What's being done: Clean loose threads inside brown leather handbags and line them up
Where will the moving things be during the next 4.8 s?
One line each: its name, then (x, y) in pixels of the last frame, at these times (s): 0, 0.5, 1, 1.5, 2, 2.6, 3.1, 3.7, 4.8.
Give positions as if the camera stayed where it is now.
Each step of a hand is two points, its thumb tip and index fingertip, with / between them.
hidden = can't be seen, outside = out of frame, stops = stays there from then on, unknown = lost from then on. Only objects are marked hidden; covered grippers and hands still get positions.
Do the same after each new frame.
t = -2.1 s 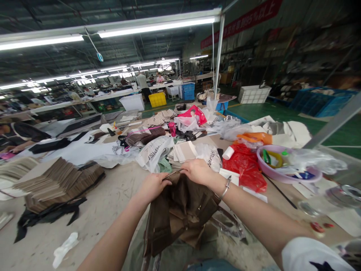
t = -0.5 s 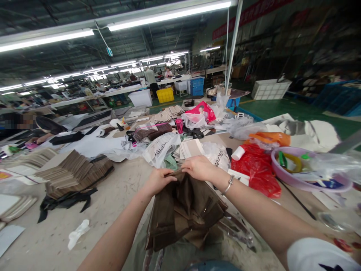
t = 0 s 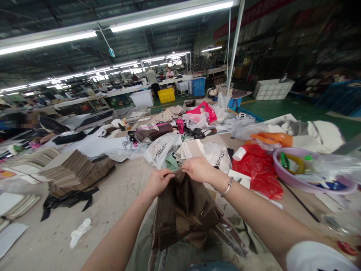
left hand: (173, 175)/(174, 177) (172, 178)/(170, 183) (176, 178)/(174, 181) (174, 177)/(171, 179) (176, 177)/(174, 182) (175, 176)/(173, 181) (176, 177)/(175, 181) (173, 176)/(175, 175) (176, 177)/(176, 172)

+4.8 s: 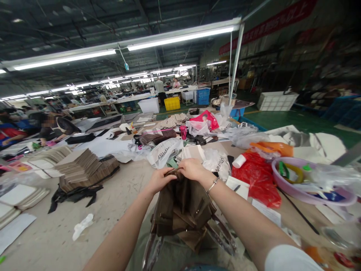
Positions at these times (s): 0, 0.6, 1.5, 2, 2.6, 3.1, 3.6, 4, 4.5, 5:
brown leather handbag: (182, 203) (179, 202) (174, 201) (177, 176) (186, 202) (186, 197) (178, 200) (183, 205) stops
left hand: (175, 175)/(176, 171) (174, 179)/(174, 169) (168, 166)/(169, 168) unknown
right hand: (179, 169)/(180, 170) (181, 169)/(181, 169) (226, 167)/(219, 162) (217, 205)/(206, 197) (204, 220)/(203, 200) (198, 219)/(197, 203) (194, 197)/(189, 184) (176, 202)/(177, 200) (172, 202)/(176, 193) (178, 192)/(177, 192)

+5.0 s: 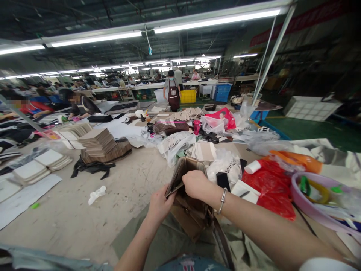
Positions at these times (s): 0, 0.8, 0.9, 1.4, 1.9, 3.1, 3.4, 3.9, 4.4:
brown leather handbag: (190, 199) (189, 198) (190, 199) (188, 195) (188, 195) (184, 195) (184, 183) (184, 189) (186, 191)
left hand: (174, 191)/(176, 186) (172, 188)/(175, 185) (173, 189)/(175, 185) (171, 186)/(173, 183) (170, 186)/(172, 185) (168, 188)/(164, 180) (171, 175)/(172, 173) (169, 172)/(170, 179) (168, 171)/(169, 178)
right hand: (188, 184)/(186, 184) (185, 179)/(186, 181) (185, 176)/(186, 177) (179, 173)/(180, 171) (177, 171)/(178, 170) (173, 168)/(171, 167) (173, 168)/(171, 167) (181, 188)/(180, 173) (181, 183)/(184, 174)

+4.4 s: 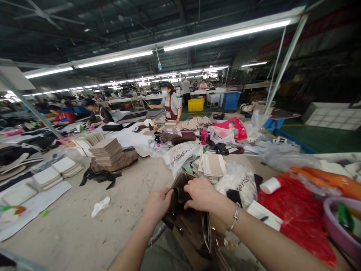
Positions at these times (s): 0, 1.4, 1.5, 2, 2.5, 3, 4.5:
brown leather handbag: (191, 217) (188, 197) (191, 207) (193, 213) (192, 211) (192, 213) (192, 208)
right hand: (185, 206)/(189, 195) (186, 182)/(186, 179) (186, 184)/(188, 178) (184, 177)/(184, 176) (181, 175)/(181, 172) (181, 175)/(181, 174) (206, 201)/(211, 172)

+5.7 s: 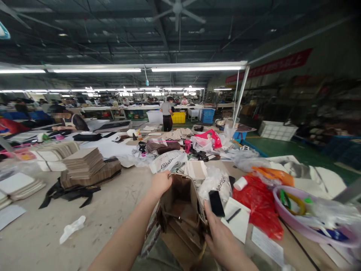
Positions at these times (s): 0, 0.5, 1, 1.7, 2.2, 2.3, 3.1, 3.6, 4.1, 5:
brown leather handbag: (182, 207) (184, 206) (192, 206) (196, 211) (193, 211) (193, 209) (194, 206) (193, 205) stops
left hand: (171, 177)/(170, 177) (171, 175)/(170, 178) (169, 183)/(168, 186) (195, 192)/(197, 179) (190, 186)/(191, 179) (187, 187)/(187, 180) (182, 182)/(180, 188) (181, 179)/(179, 183) (181, 178)/(179, 182) (181, 176)/(180, 179)
right hand: (213, 236)/(207, 202) (216, 231)/(209, 198) (223, 218)/(210, 195) (222, 203)/(205, 188) (209, 197)/(207, 186) (209, 193)/(206, 187) (211, 188)/(208, 187) (211, 185)/(210, 189) (209, 194)/(209, 180) (203, 183)/(207, 187)

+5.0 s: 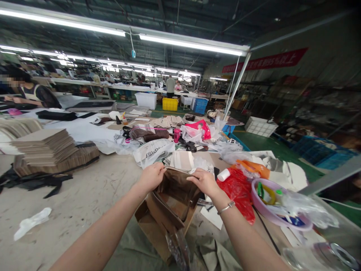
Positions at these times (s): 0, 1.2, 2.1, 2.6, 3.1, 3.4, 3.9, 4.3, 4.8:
brown leather handbag: (173, 200) (174, 199) (173, 201) (173, 200) (175, 200) (175, 199) (172, 198) (173, 202) (174, 208)
left hand: (164, 169)/(163, 172) (165, 169)/(163, 172) (165, 170)/(164, 172) (165, 170)/(164, 171) (167, 168)/(165, 170) (167, 169)/(165, 170) (170, 175)/(169, 168) (172, 172)/(172, 171) (173, 172)/(172, 173)
right hand: (187, 178)/(192, 181) (179, 173)/(184, 177) (173, 176)/(177, 172) (173, 171)/(178, 174) (176, 178)/(176, 173) (180, 176)/(186, 178) (180, 174)/(186, 177) (180, 175)/(186, 178) (181, 180)/(185, 184)

